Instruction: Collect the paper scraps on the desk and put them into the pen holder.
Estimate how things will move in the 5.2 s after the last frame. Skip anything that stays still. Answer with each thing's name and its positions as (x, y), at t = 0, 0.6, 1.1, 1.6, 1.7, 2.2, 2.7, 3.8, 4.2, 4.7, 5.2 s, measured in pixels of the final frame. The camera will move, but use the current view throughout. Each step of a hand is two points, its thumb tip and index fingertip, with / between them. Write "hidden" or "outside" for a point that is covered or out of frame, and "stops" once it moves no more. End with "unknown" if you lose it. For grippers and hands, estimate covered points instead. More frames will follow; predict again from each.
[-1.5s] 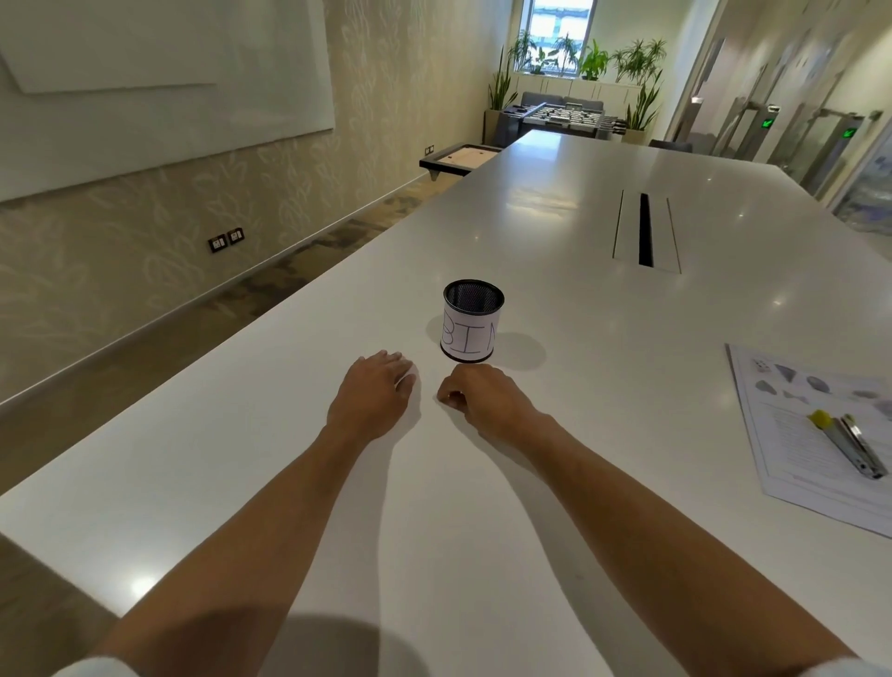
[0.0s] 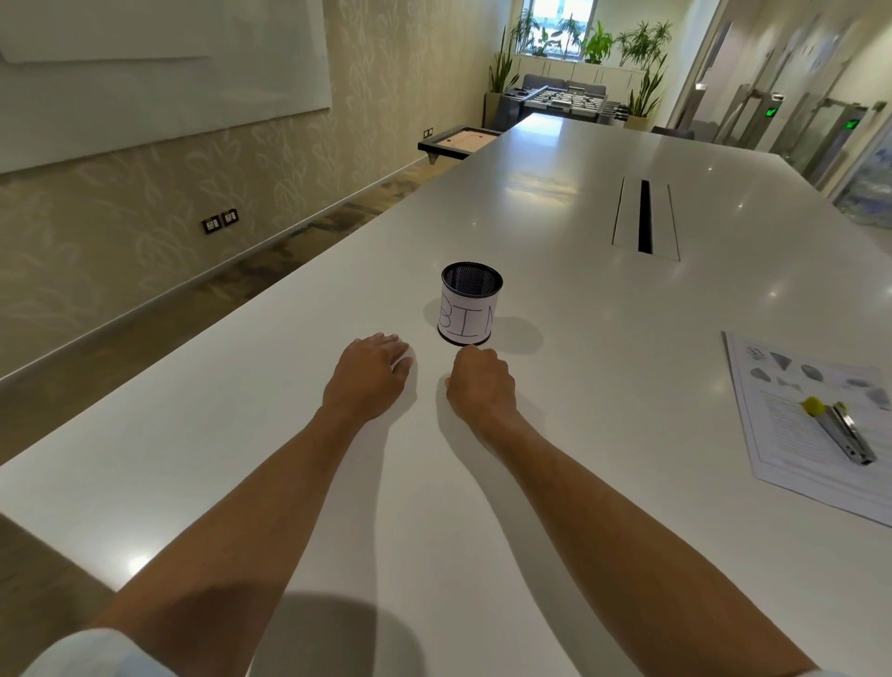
black pen holder with white BIN label: (468, 303) (468, 303) (468, 303) (468, 303) (468, 303) (468, 303) (468, 303) (468, 303) (471, 300) (470, 299) (480, 289)
tiny paper scraps: hidden hidden hidden hidden hidden (458, 391) (456, 391) (488, 295) (488, 274) hidden hidden
left hand: (404, 357)/(402, 346) (404, 357)/(403, 347) (402, 358)/(402, 350) (402, 358)/(403, 354) (404, 359)/(405, 357) (446, 386)/(448, 388) (438, 385)/(443, 391) (446, 291)/(443, 272) (488, 311)/(441, 244) (489, 307)/(461, 271) (496, 302)/(474, 262)
right hand: (462, 378)/(465, 379) (445, 379)/(467, 382) (455, 380)/(464, 378) (457, 392)/(458, 383) (458, 389)/(459, 382) (463, 396)/(464, 400) (460, 394)/(461, 391) (493, 293)/(490, 301) (501, 273)/(486, 274) (475, 292)/(497, 265) (500, 304)/(500, 268)

